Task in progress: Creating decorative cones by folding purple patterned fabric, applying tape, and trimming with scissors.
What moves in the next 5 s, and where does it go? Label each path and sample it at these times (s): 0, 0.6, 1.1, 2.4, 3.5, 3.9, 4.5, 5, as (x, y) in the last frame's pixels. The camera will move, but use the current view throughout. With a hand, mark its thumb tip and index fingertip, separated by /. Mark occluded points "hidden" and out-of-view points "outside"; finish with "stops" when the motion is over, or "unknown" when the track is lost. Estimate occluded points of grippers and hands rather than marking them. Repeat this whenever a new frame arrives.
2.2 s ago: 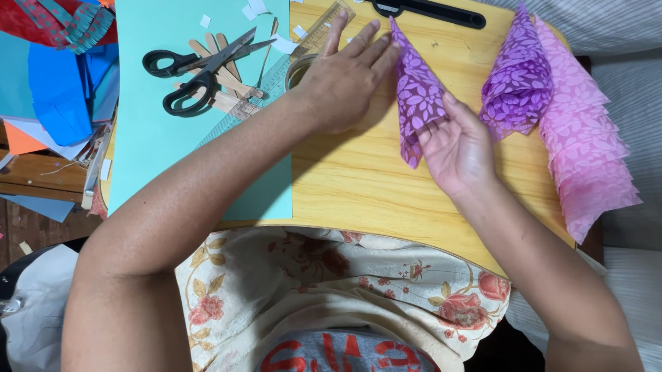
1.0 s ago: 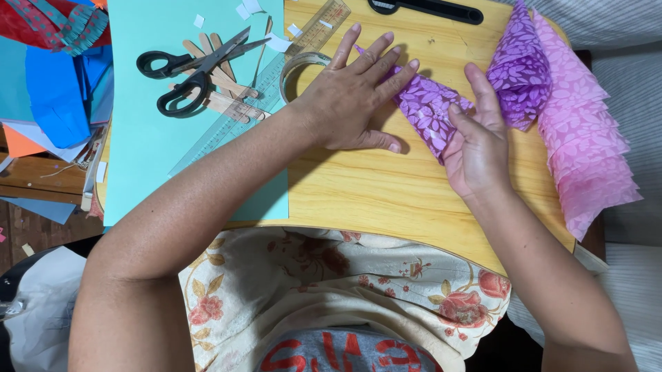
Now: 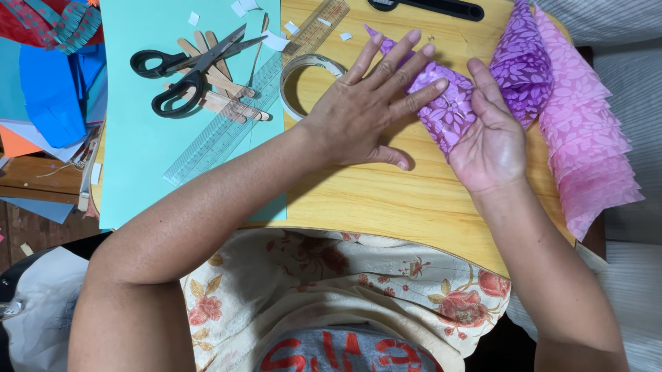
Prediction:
purple patterned fabric cone: (437, 98) (439, 101) (417, 85) (377, 36) (383, 35) (383, 35) (386, 41) (380, 39)
left hand: (416, 174)/(447, 82) (414, 178)/(455, 100) (368, 109)/(366, 37) (345, 70)/(351, 57) (345, 94)/(350, 64) (344, 88)/(350, 72) (339, 87)/(348, 59) (337, 80)/(346, 54)
right hand: (476, 98)/(469, 60) (471, 103)/(473, 61) (460, 68)/(455, 19) (395, 60)/outside (405, 27)/outside (405, 24)/outside outside (420, 7)/outside

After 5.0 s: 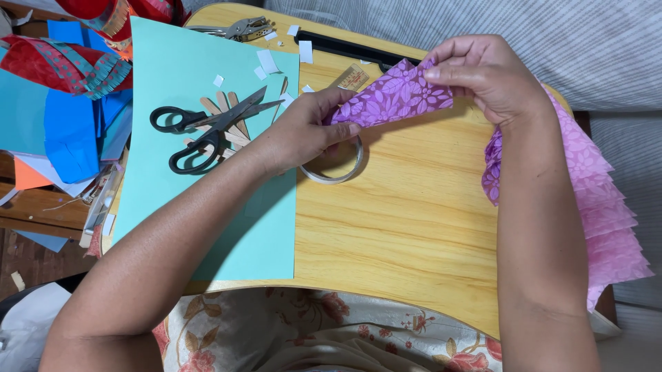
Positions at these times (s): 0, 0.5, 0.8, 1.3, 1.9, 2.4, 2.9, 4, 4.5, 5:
purple patterned fabric cone: (393, 98) (392, 97) (391, 97) (389, 97) (386, 97) (383, 96) (383, 94) (385, 94) (386, 92) (417, 73)
right hand: (429, 74)/(426, 61) (421, 85)/(418, 62) (417, 84)/(415, 64) (407, 88)/(407, 68) (405, 89)/(404, 68) (411, 88)/(406, 67) (410, 85)/(403, 64) (416, 81)/(410, 64) (417, 77)/(412, 61) (452, 49)/(446, 33)

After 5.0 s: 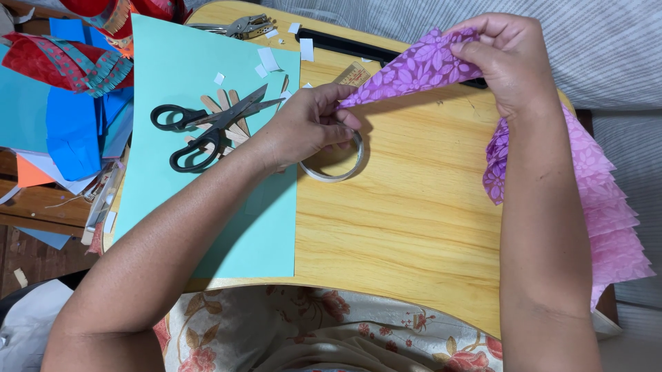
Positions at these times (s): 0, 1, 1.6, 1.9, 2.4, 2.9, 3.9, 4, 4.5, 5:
purple patterned fabric cone: (419, 70) (422, 117) (396, 177) (387, 175) (395, 177) (402, 180) (395, 181) (394, 181) (396, 183) (389, 189)
left hand: (347, 136)/(363, 96) (342, 90)/(352, 81) (340, 97)/(352, 95) (335, 94)/(350, 89) (338, 94)/(342, 94) (339, 95)/(343, 97) stops
right hand: (454, 46)/(449, 30) (465, 38)/(472, 6) (369, 111)/(350, 130) (356, 132)/(342, 122) (356, 141)/(338, 124) (359, 96)/(342, 130) (352, 104)/(343, 122) stops

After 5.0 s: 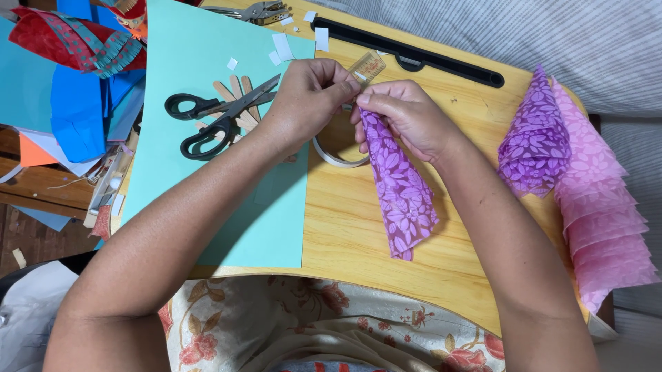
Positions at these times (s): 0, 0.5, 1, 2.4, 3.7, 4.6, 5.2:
purple patterned fabric cone: (398, 186) (397, 184) (408, 181) (413, 115) (404, 118) (401, 118) (395, 120)
left hand: (354, 87)/(356, 96) (352, 85)/(350, 96) (357, 78)/(351, 95) (405, 155)/(411, 129) (386, 126)/(384, 114) (392, 131)/(388, 109) (382, 113)/(376, 118)
right hand: (362, 100)/(357, 116) (361, 98)/(355, 111) (368, 95)/(358, 110) (446, 54)/(444, 39) (449, 63)/(450, 44) (442, 63)/(441, 46) (441, 63)/(440, 46)

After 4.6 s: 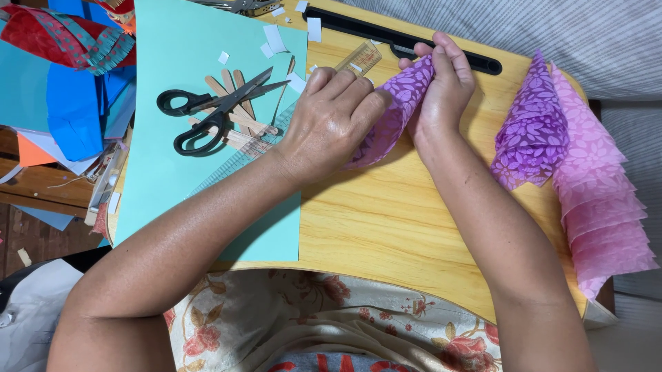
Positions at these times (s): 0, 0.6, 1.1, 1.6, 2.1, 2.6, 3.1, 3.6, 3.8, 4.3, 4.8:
purple patterned fabric cone: (398, 109) (393, 111) (396, 115) (402, 118) (401, 125) (407, 126) (456, 213) (486, 189) (489, 182) (509, 157) (499, 158)
left hand: (389, 121)/(383, 99) (377, 103)/(372, 108) (379, 105)/(381, 99) (397, 141)/(398, 119) (378, 132)/(381, 117) (377, 130)/(373, 136) (421, 196)/(403, 208) (470, 181)/(448, 183) (485, 184)/(480, 174) (496, 153)/(506, 138) (455, 161)/(457, 140)
right hand: (440, 50)/(439, 32) (439, 50)/(438, 33) (441, 49)/(437, 31) (434, 50)/(431, 31) (437, 57)/(431, 34) (449, 53)/(439, 48) (579, 39)/(557, 46) (549, 101)/(542, 84) (546, 103)/(538, 85) (542, 110)/(530, 93) (556, 113)/(557, 87)

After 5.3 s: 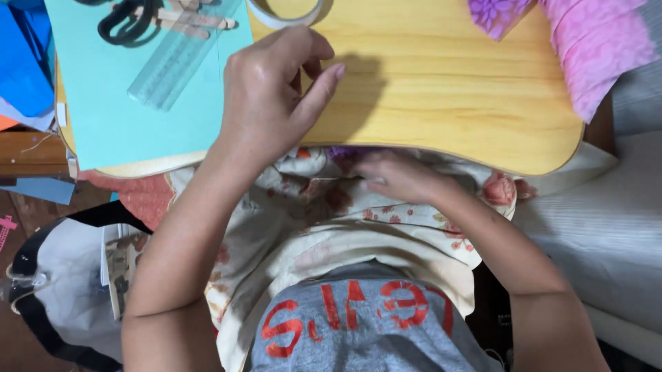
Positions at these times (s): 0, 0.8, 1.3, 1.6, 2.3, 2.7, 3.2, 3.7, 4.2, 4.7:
purple floral fabric sheet: (346, 153) (332, 148) (340, 161) (335, 158) (350, 161) (353, 155) (340, 169) (320, 190) (269, 157) (327, 16)
purple floral fabric sheets: hidden hidden hidden hidden hidden (423, 148) (428, 156) (389, 166) (368, 200) (351, 194)
left hand: (331, 66)/(323, 59) (312, 89)/(307, 90) (310, 96)/(305, 96) (309, 97)/(302, 95) (305, 101)/(301, 97) (335, 159)/(327, 147) (317, 154)/(315, 147) (267, 184)/(270, 182) (176, 92)/(194, 111) outside/(219, 2)
right hand: (370, 184)/(354, 168) (349, 152)/(350, 144) (365, 147)/(363, 147) (357, 164)/(354, 161) (389, 151)/(395, 151) (423, 125)/(423, 123) (462, 139)/(462, 132) (437, 161)/(434, 155) (412, 164)/(407, 158) (397, 170)/(397, 165)

